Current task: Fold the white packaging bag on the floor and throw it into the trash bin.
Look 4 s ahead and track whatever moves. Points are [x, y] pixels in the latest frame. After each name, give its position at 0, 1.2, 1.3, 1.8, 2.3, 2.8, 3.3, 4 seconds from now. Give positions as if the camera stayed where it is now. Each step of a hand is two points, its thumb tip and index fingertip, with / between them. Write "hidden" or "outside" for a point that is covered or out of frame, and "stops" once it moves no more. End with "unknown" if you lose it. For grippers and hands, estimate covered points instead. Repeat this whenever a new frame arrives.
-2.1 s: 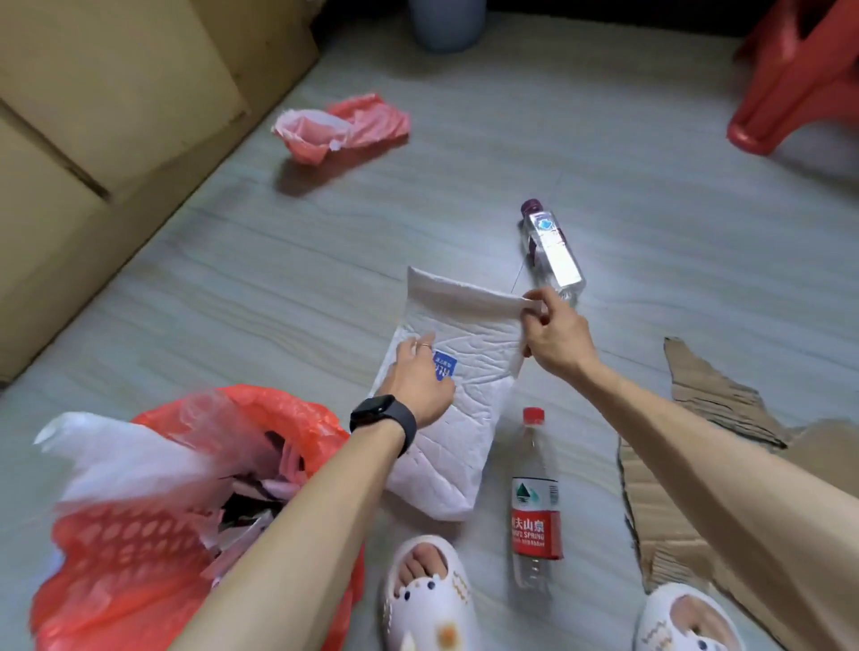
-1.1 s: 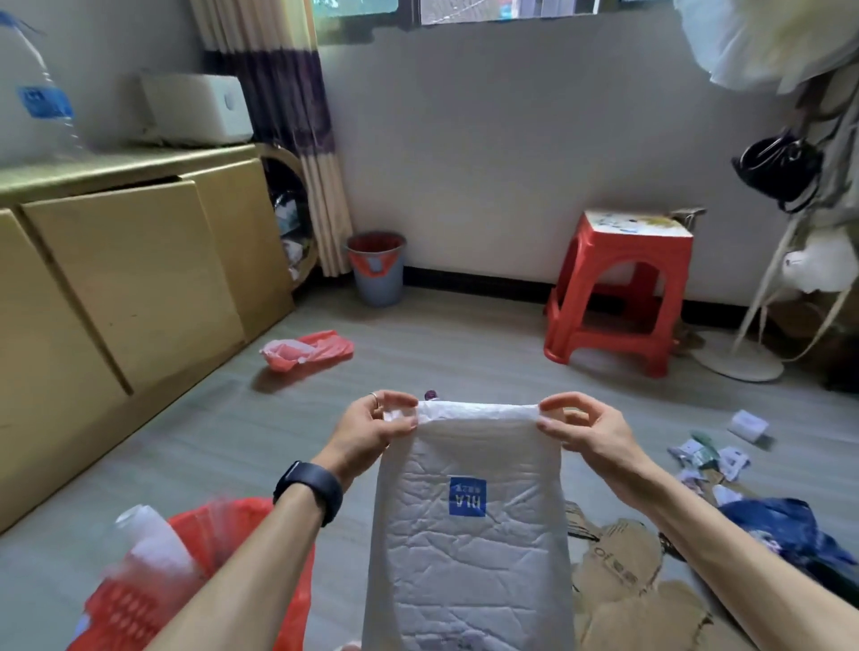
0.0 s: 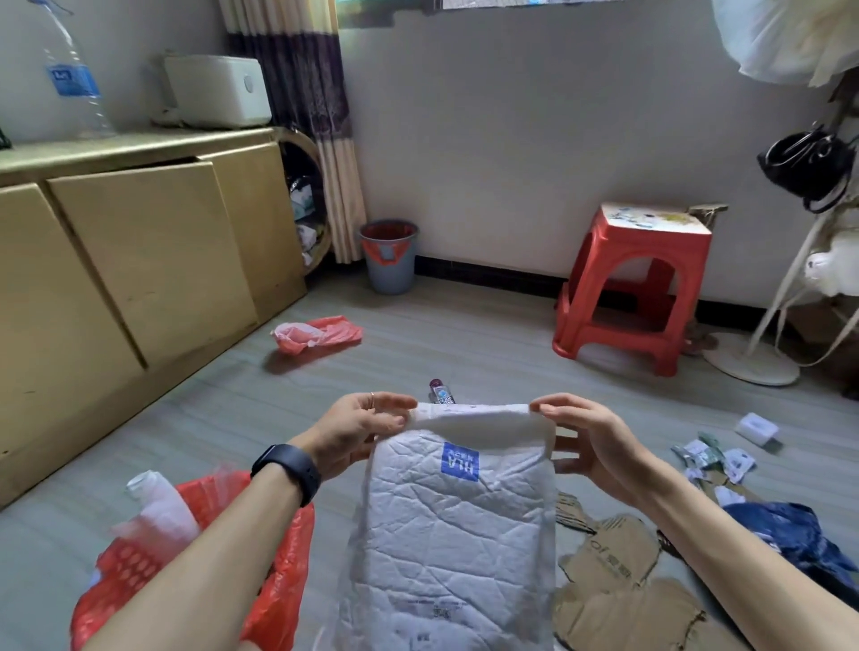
white packaging bag: [454, 526] [451, 500] [450, 499] [441, 459] [408, 432] [378, 424] [312, 382] [263, 522]
left hand: [407, 426]/[415, 408] [392, 426]/[392, 406] [392, 430]/[398, 414] [388, 406]/[412, 442] [377, 404]/[383, 397] [334, 410]/[340, 412] [297, 365]/[298, 379] [236, 554]/[244, 561]
right hand: [535, 417]/[526, 410] [504, 415]/[500, 394] [506, 410]/[507, 387] [506, 431]/[494, 400] [484, 451]/[465, 418] [431, 416]/[424, 412] [364, 428]/[325, 403] [271, 502]/[267, 491]

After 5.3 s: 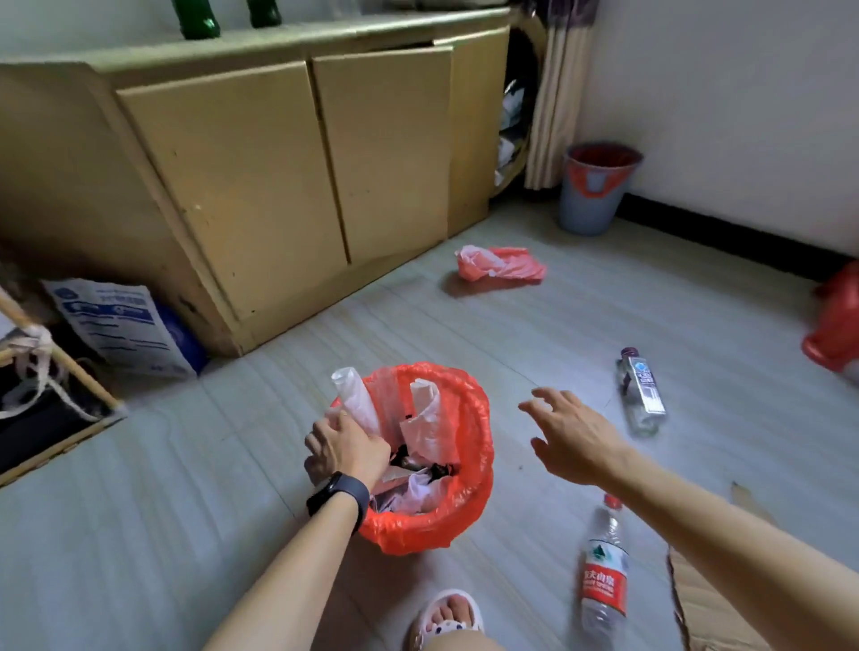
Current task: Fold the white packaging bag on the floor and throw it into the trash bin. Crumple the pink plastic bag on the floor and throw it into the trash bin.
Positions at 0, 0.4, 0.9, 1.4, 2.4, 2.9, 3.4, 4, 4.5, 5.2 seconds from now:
pink plastic bag: [499, 264] [499, 264] [499, 264] [499, 264] [544, 316] [594, 335] [589, 435] [537, 418] [537, 384] [535, 360]
left hand: [369, 441]/[348, 423] [525, 334]/[525, 305] [521, 355]/[525, 339] [490, 301]/[495, 288] [527, 303]/[534, 301] [602, 370]/[589, 328] [593, 376]/[623, 376] [525, 426]/[498, 377] [537, 327]/[512, 332] [506, 339]/[505, 326]
right hand: [533, 437]/[522, 400] [649, 377]/[648, 343] [592, 393]/[598, 379] [543, 361]/[558, 327] [557, 331]/[579, 300] [625, 352]/[614, 338] [635, 387]/[640, 355] [582, 402]/[564, 370] [558, 380]/[549, 356] [611, 364]/[604, 340]

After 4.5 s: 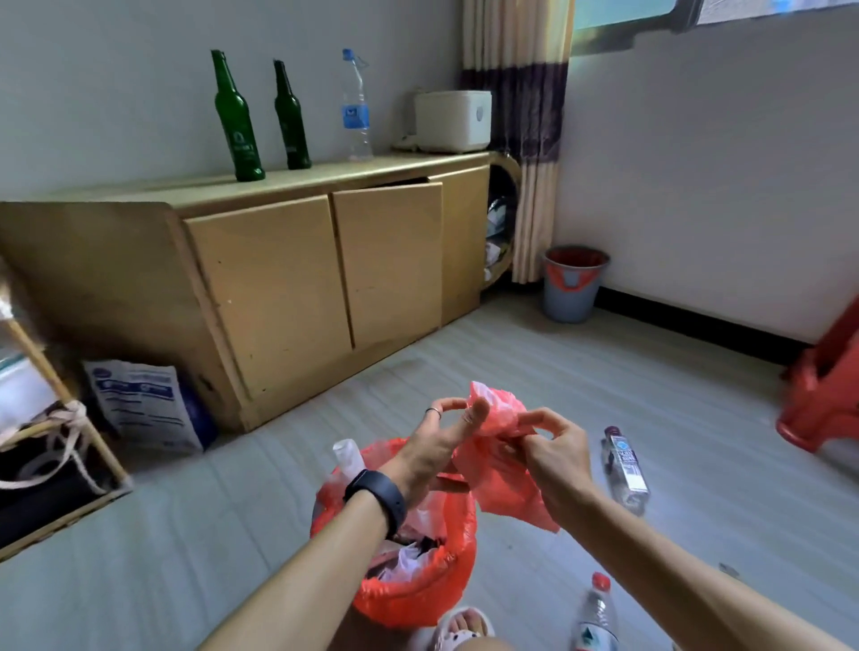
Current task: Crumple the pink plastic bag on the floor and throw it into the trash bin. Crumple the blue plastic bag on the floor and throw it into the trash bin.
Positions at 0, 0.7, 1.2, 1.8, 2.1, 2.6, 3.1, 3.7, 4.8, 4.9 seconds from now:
pink plastic bag: [499, 454] [498, 433] [526, 414] [472, 455] [405, 470] [414, 507] [422, 541] [496, 494] stops
trash bin with red liner: [396, 537] [396, 537] [396, 537] [396, 537] [396, 537] [392, 539] [388, 535] [466, 495] [540, 488] [540, 488]
left hand: [487, 403]/[475, 409] [471, 415]/[470, 405] [527, 456]/[506, 377] [483, 465]/[482, 413] [404, 469]/[410, 426] [451, 535]/[445, 495] [432, 565]/[428, 512] [453, 506]/[448, 496] outside outside
right hand: [515, 449]/[505, 428] [549, 433]/[549, 415] [514, 423]/[507, 437] [492, 471]/[480, 466] [470, 496]/[469, 469] [461, 528]/[474, 473] [455, 526]/[471, 472] [527, 505]/[549, 466] outside unknown

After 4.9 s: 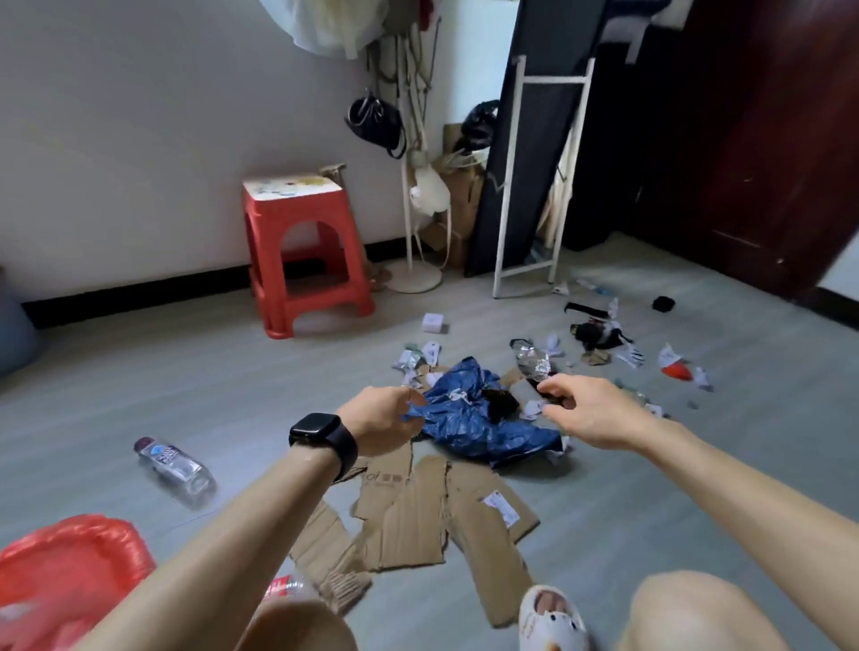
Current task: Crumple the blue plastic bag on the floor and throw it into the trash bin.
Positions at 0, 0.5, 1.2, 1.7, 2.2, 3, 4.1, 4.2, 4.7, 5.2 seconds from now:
blue plastic bag: [476, 416] [476, 416] [466, 403] [408, 387] outside [235, 393] [366, 413] [362, 421] [396, 434] [409, 414]
crumpled brown and white paper scraps: hidden [578, 403] [572, 431] [504, 441] [183, 478] hidden [83, 615] stops
left hand: [422, 416]/[426, 400] [470, 434]/[469, 423] [475, 442]/[485, 435] [375, 352]/[392, 347] outside [213, 350]/[240, 322] [364, 397]/[356, 381] [358, 408]/[351, 377] [336, 397]/[368, 378] [396, 400]/[388, 363]
right hand: [545, 406]/[537, 386] [573, 465]/[572, 450] [551, 453]/[553, 434] [492, 428]/[492, 426] [175, 478]/[182, 453] [304, 314]/[317, 319] [382, 417]/[372, 419] [376, 405]/[374, 393] [378, 390]/[371, 380] [410, 383]/[383, 374]

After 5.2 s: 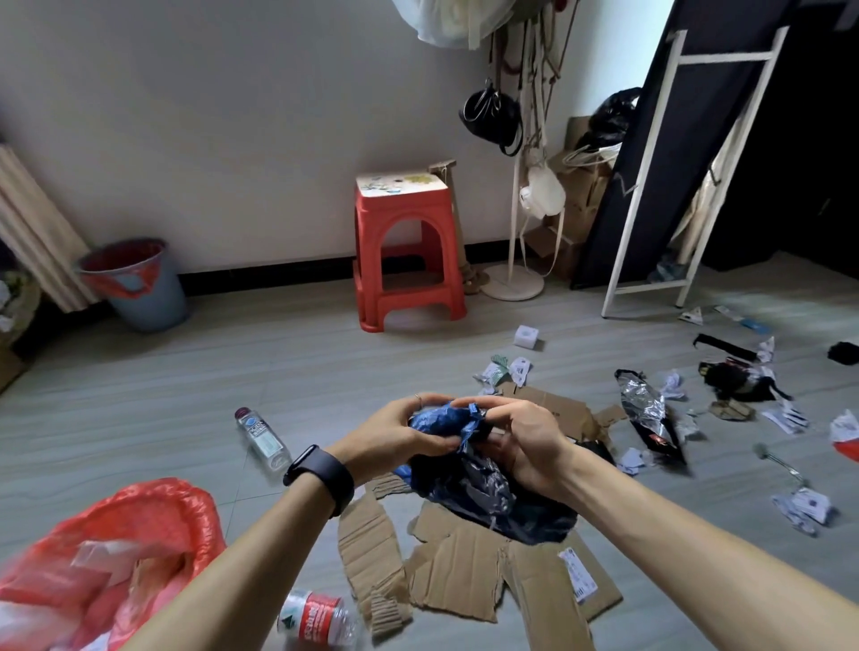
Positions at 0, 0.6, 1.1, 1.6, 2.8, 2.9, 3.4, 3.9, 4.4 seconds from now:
blue plastic bag: [470, 467] [430, 437] [456, 410] [455, 435] [433, 387] [421, 390] [91, 520] [156, 582] [163, 596]
trash bin with red liner: [114, 570] [114, 570] [114, 570] [114, 570] [114, 570] [114, 570] [114, 570] [114, 570] [98, 599]
left hand: [456, 446]/[456, 396] [403, 408]/[418, 374] [429, 435]/[452, 385] [443, 409]/[443, 414] [438, 419]/[423, 391] [405, 415]/[406, 394] [84, 543]/[85, 525] [192, 590]/[183, 543] [204, 599]/[190, 553]
right hand: [478, 425]/[447, 411] [461, 412]/[457, 414] [463, 390]/[479, 387] [494, 414]/[477, 396] [459, 380]/[424, 398] [444, 387]/[414, 398] [291, 545]/[295, 498] [185, 553]/[203, 484] [188, 561]/[203, 493]

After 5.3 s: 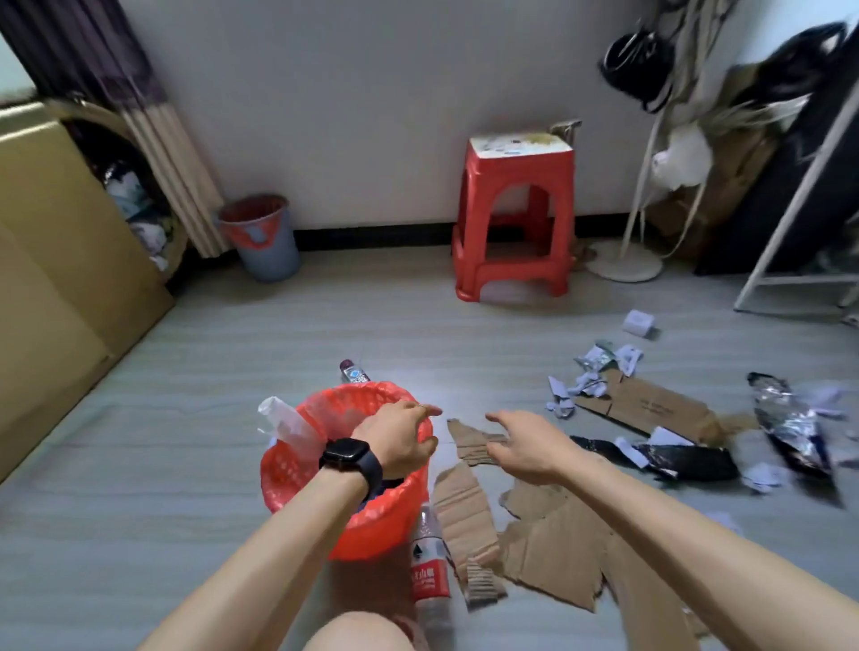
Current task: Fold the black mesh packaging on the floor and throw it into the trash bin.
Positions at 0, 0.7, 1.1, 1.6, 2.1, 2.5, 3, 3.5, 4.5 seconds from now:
black mesh packaging: [664, 459] [664, 459] [664, 459] [680, 506] [543, 442] [415, 360] [332, 493] [432, 474] [601, 443]
white paper scrap: [722, 523] [722, 523] [719, 513] [701, 493] [679, 468] [506, 401] [370, 453] [377, 452] [395, 451]
left hand: [432, 436]/[442, 407] [612, 410]/[618, 382] [605, 448]/[611, 428] [632, 452]/[645, 449] [545, 382]/[553, 379] [402, 346]/[389, 327] [293, 418]/[306, 402] [370, 415]/[374, 411] [637, 374]/[633, 365]
right hand: [489, 442]/[488, 413] [738, 423]/[729, 394] [714, 517]/[723, 496] [727, 527]/[724, 521] [678, 448]/[667, 444] [506, 387]/[494, 398] [360, 430]/[381, 416] [417, 428]/[424, 424] [633, 403]/[633, 388]

